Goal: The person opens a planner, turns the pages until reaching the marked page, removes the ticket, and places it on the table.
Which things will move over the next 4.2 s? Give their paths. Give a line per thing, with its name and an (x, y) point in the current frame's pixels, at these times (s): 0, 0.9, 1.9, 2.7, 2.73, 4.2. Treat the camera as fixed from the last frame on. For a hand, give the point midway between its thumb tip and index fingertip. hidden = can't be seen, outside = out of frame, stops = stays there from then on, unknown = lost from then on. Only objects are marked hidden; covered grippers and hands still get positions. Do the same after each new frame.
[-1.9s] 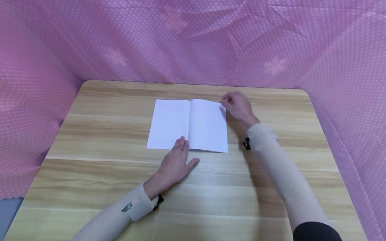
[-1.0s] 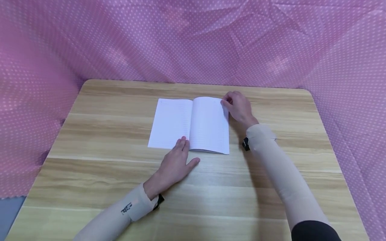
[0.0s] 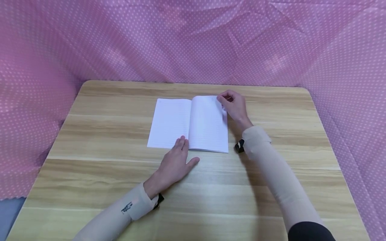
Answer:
right hand: (215, 97) (211, 92) (210, 92) (197, 106) (197, 106) (215, 103)

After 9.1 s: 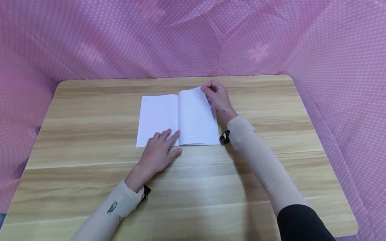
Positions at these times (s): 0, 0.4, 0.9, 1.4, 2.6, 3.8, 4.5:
left hand: (178, 139) (174, 139) (173, 143) (183, 154) (179, 143) (179, 144) unknown
right hand: (200, 88) (198, 85) (185, 95) (181, 103) (202, 96) (202, 90) (200, 88)

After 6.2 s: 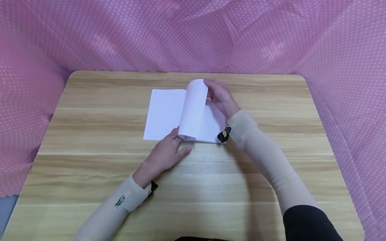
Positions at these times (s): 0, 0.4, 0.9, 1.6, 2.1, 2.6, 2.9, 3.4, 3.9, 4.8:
left hand: (185, 139) (186, 141) (188, 150) (190, 141) (189, 141) (188, 140) (188, 139) (183, 137) unknown
right hand: (201, 82) (194, 93) (193, 96) (194, 95) (211, 94) (215, 97) (215, 96) (215, 95) (213, 94) (209, 91)

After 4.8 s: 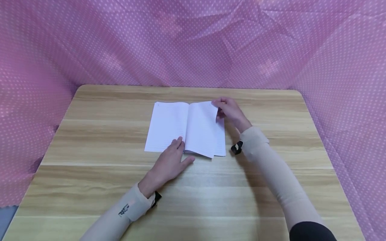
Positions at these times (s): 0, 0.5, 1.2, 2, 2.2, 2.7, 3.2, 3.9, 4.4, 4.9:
printed paper ticket: hidden (202, 133) (202, 133) (202, 133) (202, 133) (203, 129) (204, 127) (216, 127) (241, 129) (240, 130)
left hand: (186, 149) (186, 147) (190, 164) (187, 152) stops
right hand: (209, 104) (202, 103) (194, 114) (194, 112) (197, 111) (202, 116) (204, 115) (216, 111) (238, 115) (232, 115)

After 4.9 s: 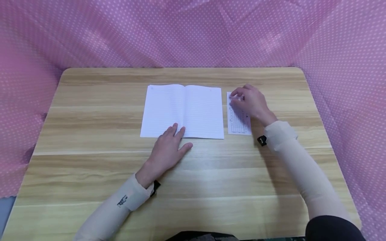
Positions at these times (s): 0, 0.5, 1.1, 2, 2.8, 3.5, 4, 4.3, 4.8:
white lined notebook: (183, 112) (183, 112) (183, 112) (184, 112) (184, 111) (192, 109) (202, 109) (203, 110) (204, 112)
right hand: (230, 98) (238, 94) (214, 106) (207, 120) (207, 120) (207, 119) (208, 117) (214, 115) (221, 113)

